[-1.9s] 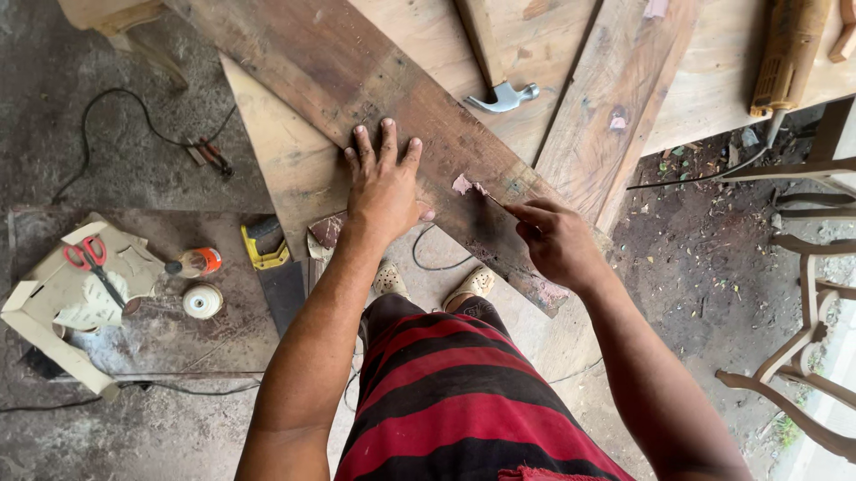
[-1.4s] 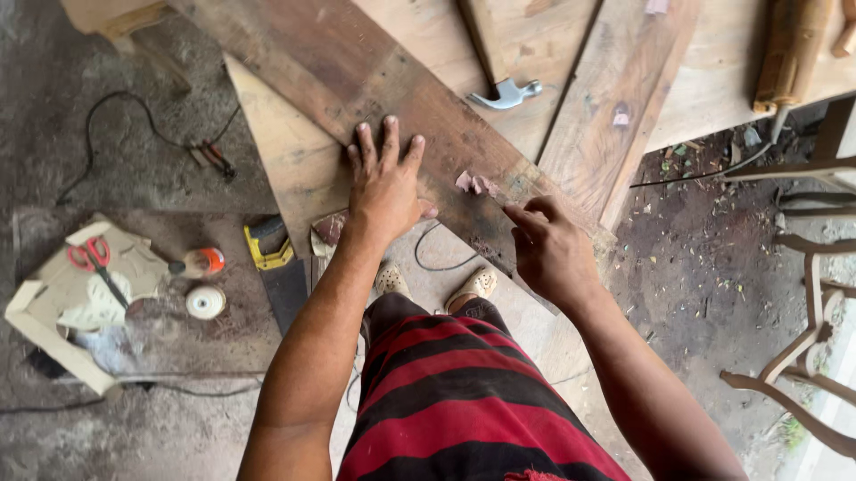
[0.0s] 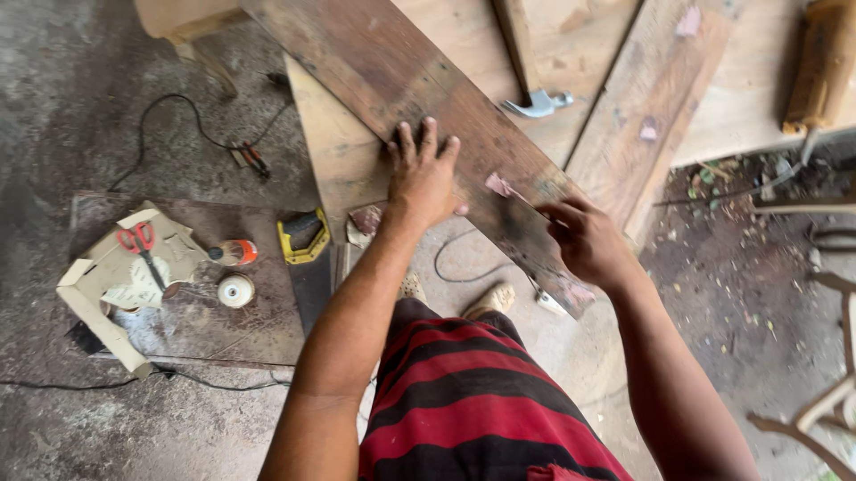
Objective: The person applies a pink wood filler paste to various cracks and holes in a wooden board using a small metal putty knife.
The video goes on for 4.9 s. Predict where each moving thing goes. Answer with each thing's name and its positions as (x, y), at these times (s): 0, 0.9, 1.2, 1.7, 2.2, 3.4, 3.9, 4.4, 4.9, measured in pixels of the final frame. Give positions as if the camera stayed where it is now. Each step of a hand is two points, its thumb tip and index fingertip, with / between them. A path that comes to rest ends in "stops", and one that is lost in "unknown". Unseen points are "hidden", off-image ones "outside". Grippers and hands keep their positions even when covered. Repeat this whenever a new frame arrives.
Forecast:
dark brown wooden board: (412, 104) (433, 106) (465, 122) (485, 132) (485, 132) (485, 132) (445, 124) (417, 157) (369, 138)
small metal putty knife: (528, 203) (626, 238) (757, 255) outside outside hidden (619, 94) (397, 134) (247, 81)
left hand: (464, 211)/(455, 136) (457, 203)/(449, 131) (477, 198)/(460, 139) (851, 240)/outside (835, 155)/(849, 118) (749, 133)/(775, 120) outside (248, 121)/(215, 86) (247, 135)/(196, 96)
right hand: (550, 226)/(533, 209) (633, 268)/(632, 248) (755, 286)/(757, 267) outside outside (855, 134)/(840, 140) (652, 131)/(640, 109) (414, 152)/(409, 137) (268, 96)/(256, 85)

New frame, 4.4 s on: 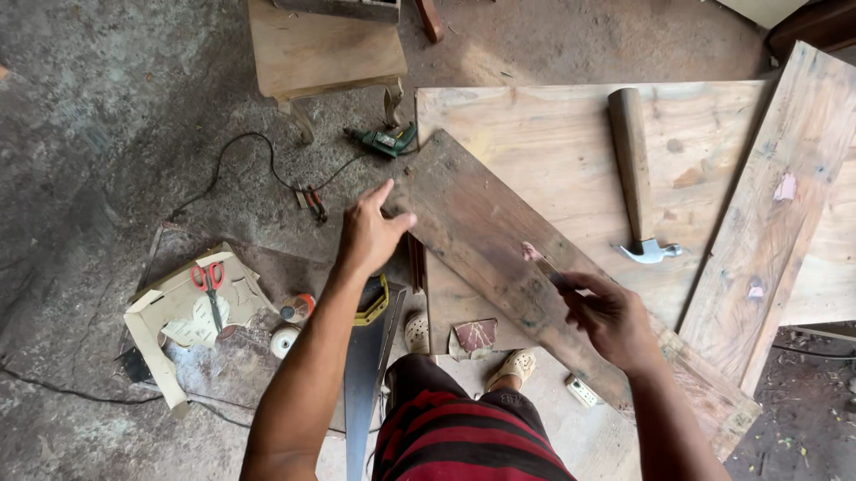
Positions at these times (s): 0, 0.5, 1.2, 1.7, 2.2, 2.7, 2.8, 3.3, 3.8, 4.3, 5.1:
dark brown wooden board: (555, 287) (538, 279) (527, 273) (528, 289) (535, 281) (536, 280) (538, 291) (540, 300) (544, 296) (538, 291) (546, 296)
small metal putty knife: (550, 271) (439, 200) (420, 197) (428, 202) (425, 194) (423, 192) (428, 198) (422, 210) (426, 213) (426, 206) (625, 306)
left hand: (412, 217)/(386, 179) (415, 233)/(374, 188) (413, 237)/(372, 200) (414, 241)/(371, 202) (414, 238)/(372, 200) (415, 239)/(373, 201) (416, 242)/(372, 201) (419, 247)/(378, 206) (418, 245)/(379, 207) (413, 239)/(374, 198) (420, 237)/(380, 188)
right hand: (566, 293)/(557, 275) (456, 218)/(445, 205) (441, 220)/(428, 205) (450, 210)/(437, 204) (447, 210)/(430, 205) (446, 212)/(425, 199) (450, 215)/(428, 199) (439, 227)/(423, 213) (443, 227)/(428, 215) (452, 220)/(433, 211) (642, 333)/(636, 314)

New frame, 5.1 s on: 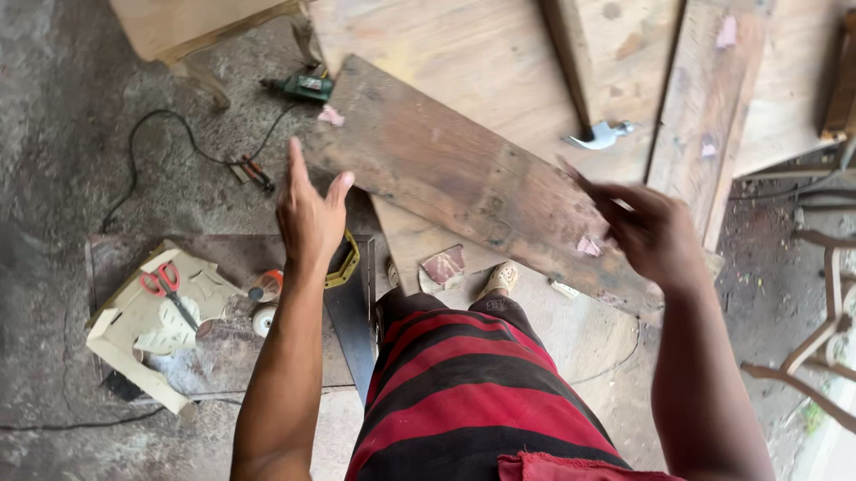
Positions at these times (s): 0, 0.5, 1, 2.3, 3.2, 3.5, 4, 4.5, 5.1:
dark brown wooden board: (502, 198) (548, 184) stops
small metal putty knife: (583, 184) (714, 293) (680, 313) outside (560, 236) (513, 223) (501, 236) (517, 243) (680, 292)
round wooden paddle with pink filler: hidden hidden hidden hidden (506, 212) (499, 215) (498, 217) (506, 215) (536, 140)
crumpled piece of sandpaper: (443, 269) (443, 247) (514, 2) (580, 74) stops
left hand: (354, 174)/(292, 131) (439, 256)/(452, 226) (504, 21)/outside (528, 270)/(520, 252) (487, 241)/(493, 232) (483, 261)/(485, 242) (482, 262)/(485, 250) (470, 263)/(472, 245) (457, 157)/(458, 132)
right hand: (604, 207)/(595, 189) (719, 320)/(716, 310) (687, 340)/(684, 326) outside (567, 264)/(561, 249) (534, 243)/(522, 225) (521, 258)/(507, 236) (528, 257)/(516, 234) (683, 305)/(681, 290)

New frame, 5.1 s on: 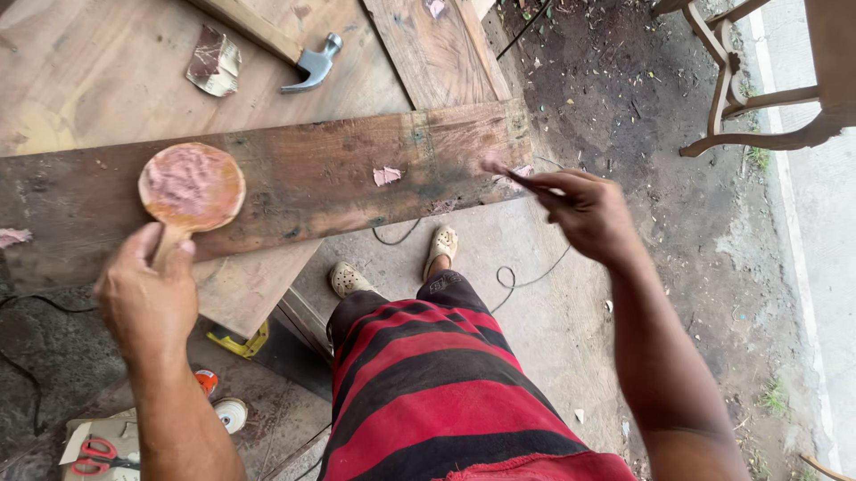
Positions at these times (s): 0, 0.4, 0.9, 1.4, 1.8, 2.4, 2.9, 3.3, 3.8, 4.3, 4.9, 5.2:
dark brown wooden board: (261, 187) (261, 187) (261, 187) (268, 198) (258, 190) (252, 193) (260, 188) (279, 170) (246, 155) stops
small metal putty knife: (524, 183) (556, 171) (568, 192) (502, 197) (497, 188) (492, 206) (497, 221) (506, 188) (495, 186) (472, 175) (462, 187) (495, 177)
round wooden paddle with pink filler: (191, 188) (152, 173) stops
left hand: (183, 241)/(156, 222) (463, 281)/(464, 244) (503, 229)/(504, 206) (332, 247)/(382, 229) (328, 242)/(383, 230) (317, 237)/(383, 216) (324, 238)/(387, 215) (371, 207)/(400, 211) (338, 224)/(276, 112) (337, 224)/(278, 116) (334, 217)/(277, 104) (333, 218)/(276, 103)
right hand: (535, 194)/(524, 180) (575, 191)/(570, 179) (588, 203)/(579, 192) (530, 203)/(509, 199) (529, 192)/(504, 188) (520, 214)/(492, 210) (523, 224)/(499, 220) (526, 204)/(508, 193) (509, 212)/(500, 195) (485, 203)/(477, 184) (473, 219)/(465, 195) (510, 197)/(501, 182)

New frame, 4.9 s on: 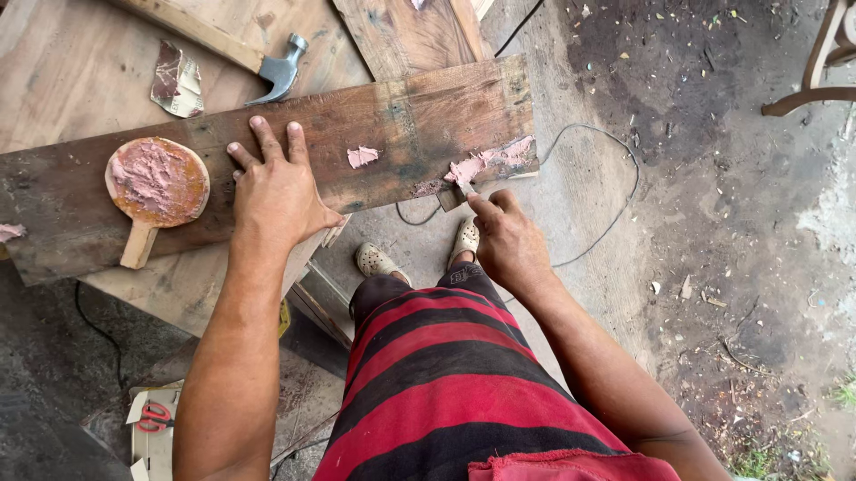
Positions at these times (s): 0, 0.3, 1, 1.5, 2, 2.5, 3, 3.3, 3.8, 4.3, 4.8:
dark brown wooden board: (267, 167) (267, 167) (267, 167) (267, 167) (267, 167) (267, 167) (267, 167) (267, 167) (267, 167) (275, 170) (292, 153)
small metal putty knife: (468, 191) (500, 181) (527, 164) (490, 185) (478, 191) (535, 163) (525, 161) (524, 148) (600, 161) (557, 160) (559, 115)
left hand: (344, 221)/(289, 119) (344, 222)/(288, 117) (342, 219)/(289, 122) (342, 226)/(291, 123) (340, 228)/(289, 122) (334, 223)/(286, 124) (339, 230)/(292, 126) (343, 229)/(295, 120) (338, 228)/(288, 122) (332, 241)/(302, 123) (339, 236)/(305, 129)
right hand: (479, 223)/(472, 198) (516, 202)/(507, 186) (543, 187)/(526, 170) (504, 214)/(494, 192) (492, 222)/(482, 198) (551, 172)/(535, 161) (552, 166)/(529, 163) (566, 160)/(527, 152) (562, 180)/(568, 156) (534, 171)/(536, 180) (535, 117)/(543, 137)

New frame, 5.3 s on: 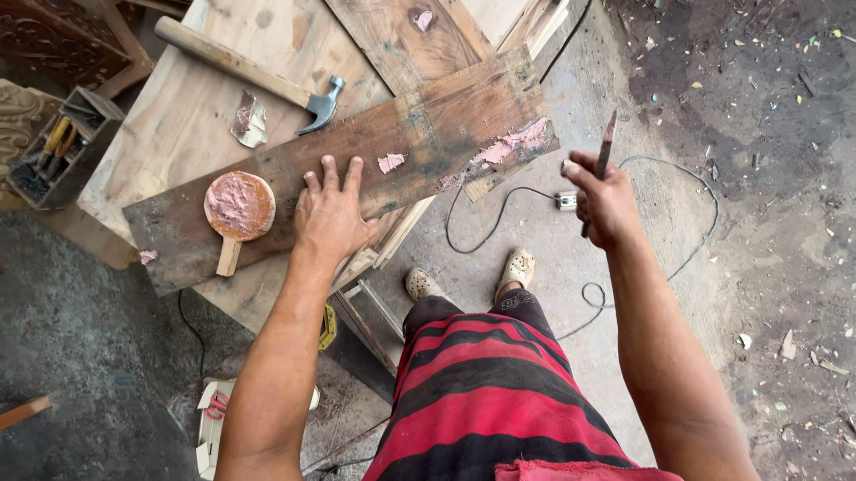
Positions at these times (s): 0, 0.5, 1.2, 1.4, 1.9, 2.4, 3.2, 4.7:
dark brown wooden board: (345, 171) (350, 173) (337, 185) stops
small metal putty knife: (603, 156) (607, 203) (529, 182) (531, 188) (531, 222) (538, 198) (526, 194) (507, 186)
left hand: (378, 222)/(355, 152) (390, 220)/(366, 165) (395, 230)/(353, 148) (395, 230)/(357, 149) (349, 241)/(341, 174) (376, 225)/(354, 152) (378, 214)/(350, 153) (370, 219)/(351, 155)
right hand: (575, 167)/(572, 154) (608, 233)/(599, 209) (523, 209)/(534, 181) (528, 211)/(537, 186) (532, 240)/(524, 249) (542, 210)/(539, 205) (540, 220)/(537, 196) (515, 206)/(511, 190)

